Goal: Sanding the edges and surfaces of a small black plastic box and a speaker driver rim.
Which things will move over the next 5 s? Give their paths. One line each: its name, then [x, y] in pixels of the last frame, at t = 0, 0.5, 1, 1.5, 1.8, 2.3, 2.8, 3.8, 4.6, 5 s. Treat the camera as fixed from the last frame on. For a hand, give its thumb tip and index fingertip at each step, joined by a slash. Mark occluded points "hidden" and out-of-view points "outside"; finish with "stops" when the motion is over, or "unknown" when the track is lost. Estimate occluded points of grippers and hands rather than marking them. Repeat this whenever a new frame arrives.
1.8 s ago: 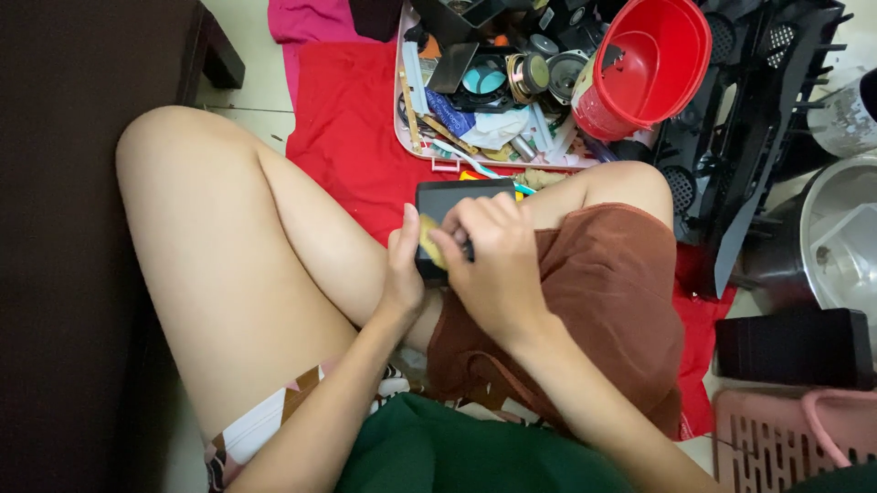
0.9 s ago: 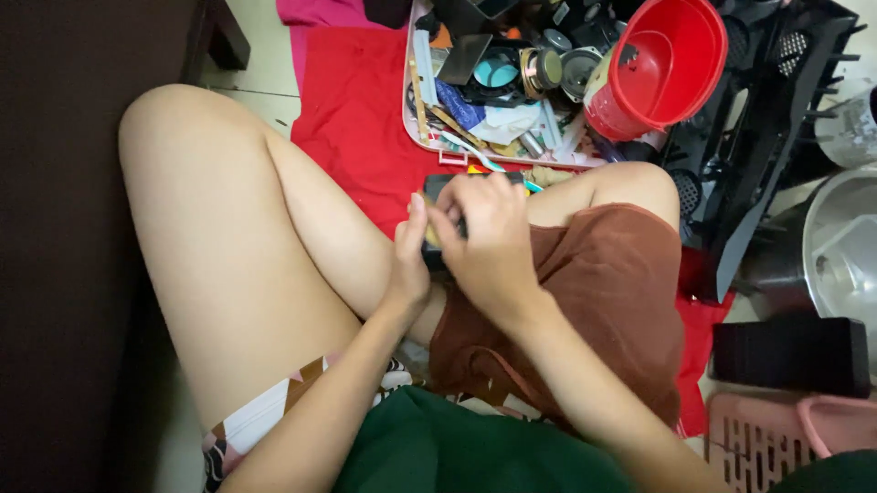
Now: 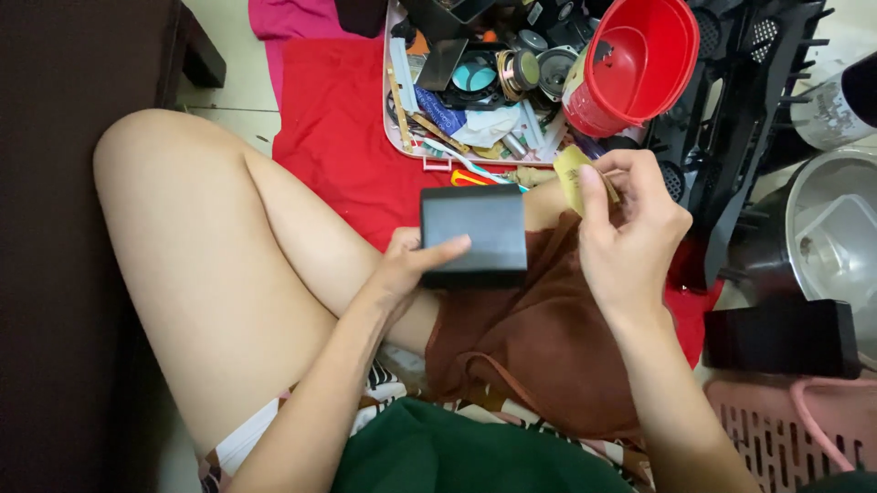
small black plastic box: [473, 237] [501, 256] [489, 255] [486, 257] [488, 253] stops
yellow piece of sandpaper: [577, 178] [430, 257] [573, 196] [495, 232] [467, 256] [587, 180] [539, 194] [475, 240] [514, 220] [473, 252]
left hand: [467, 240]/[460, 241] [482, 301]/[485, 269] [485, 302]/[487, 261] [481, 300]/[488, 261] [480, 291]/[479, 260] [485, 295]/[486, 257] [485, 298]/[486, 257] [477, 298]/[484, 256] [483, 293]/[487, 251] [477, 290]/[482, 255]
right hand: [587, 168]/[591, 171] [421, 259]/[405, 249] [563, 187]/[564, 177] [478, 220]/[469, 212] [446, 243]/[446, 243] [576, 172]/[572, 163] [521, 184]/[519, 180] [473, 232]/[465, 229] [502, 219]/[497, 212] [463, 253]/[457, 246]

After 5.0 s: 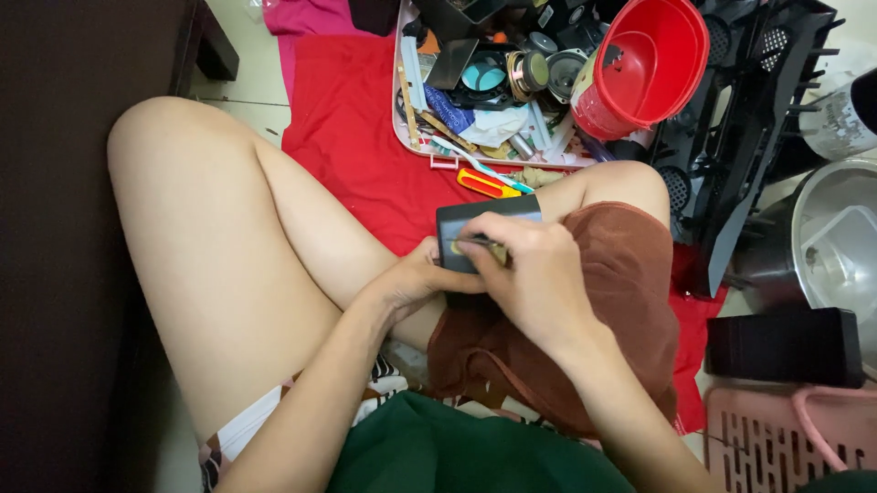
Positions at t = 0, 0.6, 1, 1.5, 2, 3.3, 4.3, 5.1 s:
yellow piece of sandpaper: [480, 249] [469, 254] [509, 221] [491, 245] [531, 212] [481, 235] [527, 228] [481, 242]
left hand: [482, 288]/[488, 255] [480, 288]/[485, 255] [487, 289]/[493, 252] [487, 275]/[490, 249] [420, 191]/[461, 196] [425, 203]/[434, 253] stops
right hand: [470, 250]/[464, 243] [462, 253]/[456, 251] [500, 224]/[495, 214] [478, 250]/[476, 241] [544, 203]/[550, 195] [503, 231]/[496, 209] [543, 217]/[545, 195] [504, 233]/[500, 214]

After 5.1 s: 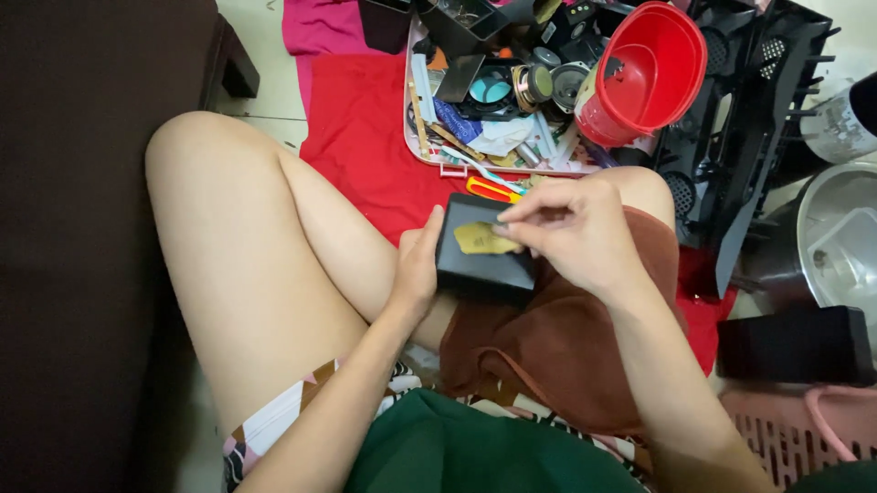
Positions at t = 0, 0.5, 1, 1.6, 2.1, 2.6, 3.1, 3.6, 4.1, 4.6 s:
yellow piece of sandpaper: [486, 240] [463, 242] [527, 239] [546, 195] [534, 222] [505, 257] [563, 225] [507, 250] [543, 219] [503, 237]
left hand: [437, 205]/[443, 252] [432, 198]/[442, 247] [433, 205]/[437, 251] [440, 196]/[454, 228] [445, 202]/[461, 221] [447, 204]/[460, 221] [450, 203]/[463, 222] [449, 203]/[464, 218] [467, 216]/[472, 238] [446, 202]/[464, 245]
right hand: [509, 231]/[504, 212] [482, 235]/[476, 221] [557, 238]/[552, 218] [567, 179]/[566, 165] [533, 227]/[531, 211] [496, 252]/[492, 244] [555, 213]/[549, 201] [497, 248]/[487, 240] [529, 213]/[526, 203] [499, 233]/[488, 226]

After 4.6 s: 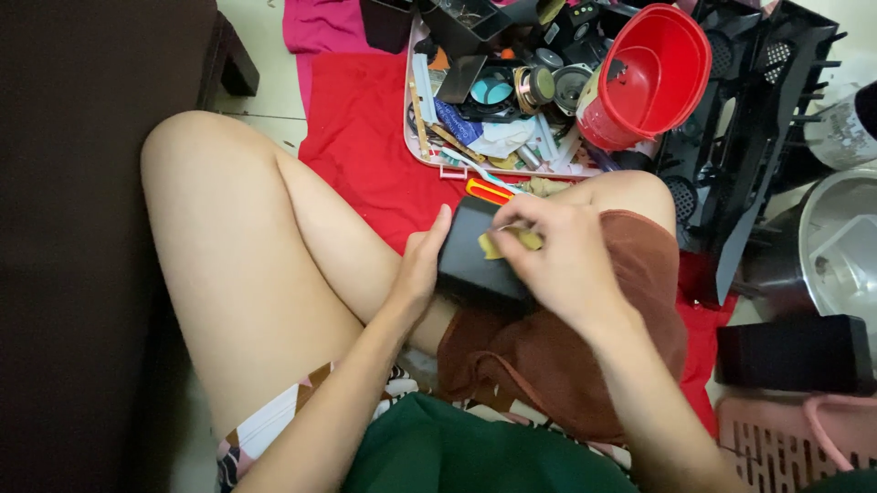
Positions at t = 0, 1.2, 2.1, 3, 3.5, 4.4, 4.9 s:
small black plastic box: [489, 255] [498, 260] [497, 303] [493, 292] [500, 292] [496, 290] [491, 292]
yellow piece of sandpaper: [508, 242] [520, 235] [540, 278] [517, 254] [518, 243] [534, 261] [519, 253]
left hand: [451, 206]/[468, 249] [480, 231]/[475, 251] [486, 253]/[482, 268] [477, 235]/[463, 265] stops
right hand: [504, 238]/[493, 231] [506, 230]/[510, 221] [532, 267]/[526, 258] [523, 251]/[529, 255] [522, 242]/[525, 243] [520, 256]/[527, 256] [515, 243]/[519, 243]

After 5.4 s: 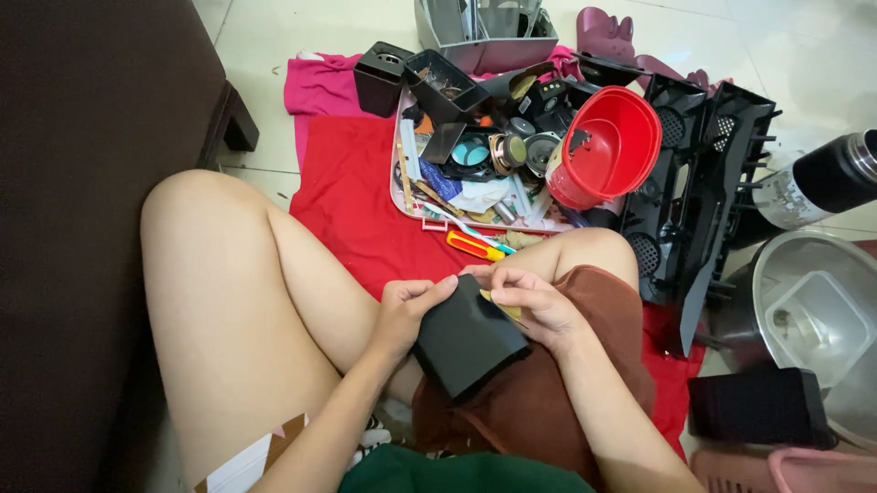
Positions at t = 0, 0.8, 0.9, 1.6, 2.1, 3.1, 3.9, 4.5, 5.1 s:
small black plastic box: [469, 337] [480, 340] [480, 339] [481, 340] [466, 347] [420, 248] [426, 254] [427, 253] [434, 250]
yellow piece of sandpaper: [502, 304] [521, 315] [515, 311] [519, 310] [500, 305] [430, 249] [447, 243] [421, 263] [458, 271]
left hand: [451, 280]/[437, 307] [453, 281]/[446, 307] [453, 280]/[447, 305] [454, 278]/[451, 301] [494, 285]/[464, 295] [440, 247]/[420, 245] [376, 207]/[407, 229] [380, 208]/[409, 225] [379, 206]/[410, 221]
right hand: [495, 294]/[502, 299] [503, 296]/[510, 295] [501, 292]/[510, 294] [503, 301]/[508, 297] [485, 292]/[487, 287] [430, 243]/[446, 237] [456, 234]/[450, 261] [399, 257]/[440, 249] [443, 257]/[444, 247]

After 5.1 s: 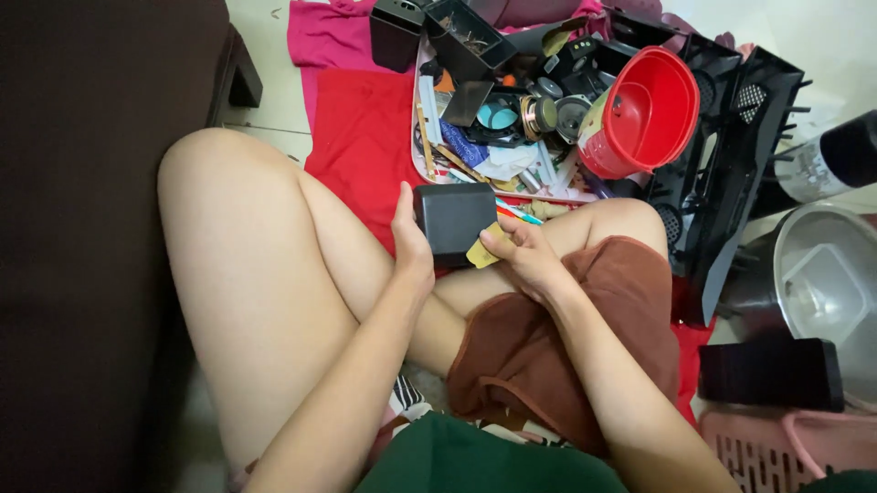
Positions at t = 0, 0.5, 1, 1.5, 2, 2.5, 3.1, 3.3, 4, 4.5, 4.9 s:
yellow piece of sandpaper: [486, 245] [432, 228] [417, 204] [471, 186] [492, 236] [449, 240] [418, 199] [447, 180] [499, 220] [455, 226] [442, 197]
left hand: [400, 176]/[431, 192] [385, 174]/[426, 191] [375, 187]/[425, 192] [382, 189]/[423, 201] [389, 188]/[427, 202] [398, 186]/[446, 202] [389, 194]/[426, 182] [382, 184]/[419, 186] [391, 186]/[431, 187] [407, 176]/[456, 181] [422, 176]/[452, 178]
right hand: [472, 230]/[470, 220] [411, 231]/[470, 202] [400, 205]/[474, 154] [463, 177]/[482, 196] [482, 231]/[495, 234] [435, 238]/[492, 208] [399, 199]/[470, 159] [437, 172]/[482, 166] [483, 208]/[497, 212] [440, 228]/[506, 193] [425, 194]/[496, 157]

